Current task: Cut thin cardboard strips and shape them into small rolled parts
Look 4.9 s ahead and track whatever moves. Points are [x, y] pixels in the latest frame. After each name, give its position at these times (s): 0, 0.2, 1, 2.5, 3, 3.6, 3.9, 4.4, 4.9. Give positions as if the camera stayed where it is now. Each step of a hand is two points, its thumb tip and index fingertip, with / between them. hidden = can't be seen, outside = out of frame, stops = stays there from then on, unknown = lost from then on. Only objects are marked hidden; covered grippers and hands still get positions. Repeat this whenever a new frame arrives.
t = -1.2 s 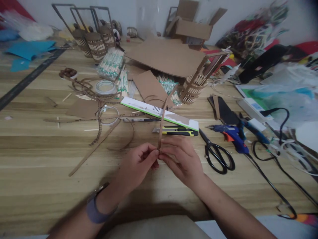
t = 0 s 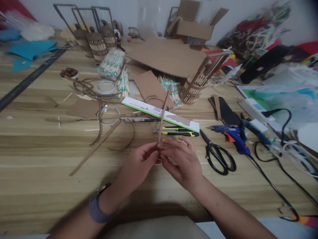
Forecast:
right hand: [164, 154]/[161, 157] [162, 155]/[158, 158] [164, 154]/[159, 154] [164, 154]/[160, 152] [167, 152]/[162, 151] [166, 152]/[162, 152] [167, 149]/[164, 152] [171, 148]/[168, 149] [168, 153]/[166, 154]

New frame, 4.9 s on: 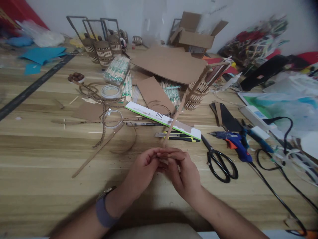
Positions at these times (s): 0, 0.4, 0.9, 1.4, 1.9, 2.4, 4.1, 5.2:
thin brown cardboard strip: [167, 135] [164, 136] [161, 136] [162, 136] [163, 138] [161, 137] [161, 142] [162, 148]
left hand: [166, 156]/[170, 152] [166, 154]/[170, 149] [165, 156]/[171, 148] [165, 155]/[170, 148] [163, 157]/[168, 149] [165, 156]/[170, 150] [160, 157]/[162, 146] unknown
right hand: [170, 158]/[168, 159] [169, 155]/[166, 155] [163, 159]/[157, 160] [165, 158]/[160, 159] [166, 157]/[161, 157] [164, 158]/[158, 160] [169, 156]/[162, 155] [171, 157]/[164, 158]

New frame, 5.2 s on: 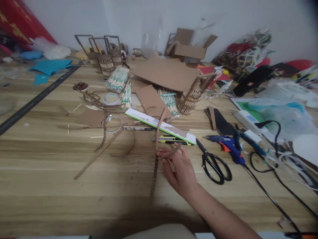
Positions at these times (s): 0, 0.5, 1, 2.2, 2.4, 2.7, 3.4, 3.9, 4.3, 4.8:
right hand: [165, 158]/[159, 159] [165, 159]/[159, 159] [164, 158]/[158, 159] [163, 161]/[157, 161] [165, 161]/[159, 160] [165, 160]/[158, 159] [165, 161]/[158, 158] [159, 162]/[156, 158] [160, 160]/[154, 160] [162, 159]/[157, 159]

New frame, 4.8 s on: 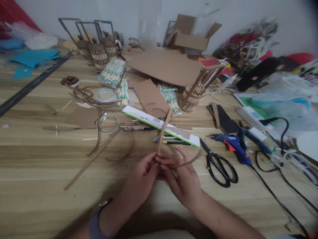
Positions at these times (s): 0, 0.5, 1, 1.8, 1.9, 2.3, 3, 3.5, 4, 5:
left hand: [165, 162]/[170, 158] [163, 160]/[168, 154] [164, 160]/[168, 152] [163, 159]/[167, 153] [163, 159]/[168, 154] [164, 161]/[168, 156] [160, 158]/[167, 155] [161, 158]/[167, 153] [161, 160]/[168, 155] [158, 160]/[165, 148]
right hand: [165, 165]/[159, 165] [162, 165]/[156, 165] [162, 165]/[157, 164] [162, 164]/[157, 162] [163, 163]/[157, 161] [166, 162]/[161, 162] [163, 164]/[156, 162] [164, 162]/[158, 157] [163, 164]/[157, 161] [161, 163]/[156, 164]

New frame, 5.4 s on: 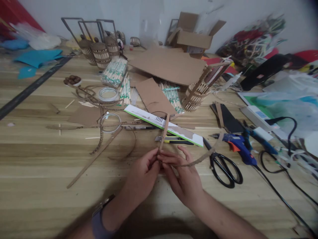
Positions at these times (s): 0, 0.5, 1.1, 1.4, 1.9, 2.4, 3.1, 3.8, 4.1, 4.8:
left hand: [162, 161]/[168, 150] [160, 161]/[167, 151] [160, 159]/[167, 146] [156, 161]/[160, 144] [158, 159]/[161, 144] [157, 161]/[158, 143] [157, 160]/[158, 143] [157, 159]/[156, 142] [159, 157]/[155, 141] [160, 158]/[158, 141]

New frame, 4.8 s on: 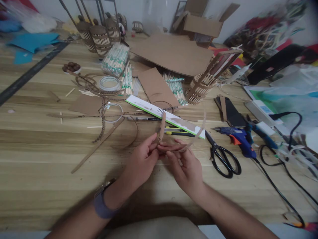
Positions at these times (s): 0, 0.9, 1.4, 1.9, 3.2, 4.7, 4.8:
left hand: [162, 148]/[161, 132] [160, 148]/[168, 145] [162, 149]/[167, 147] [159, 150]/[165, 150] [162, 148]/[166, 149] [158, 148]/[160, 152] [158, 149]/[160, 153]
right hand: [168, 152]/[161, 148] [165, 153]/[162, 151] [169, 151]/[165, 148] [167, 155]/[162, 153] [173, 150]/[164, 148] [162, 145]/[159, 145] [163, 148]/[158, 146]

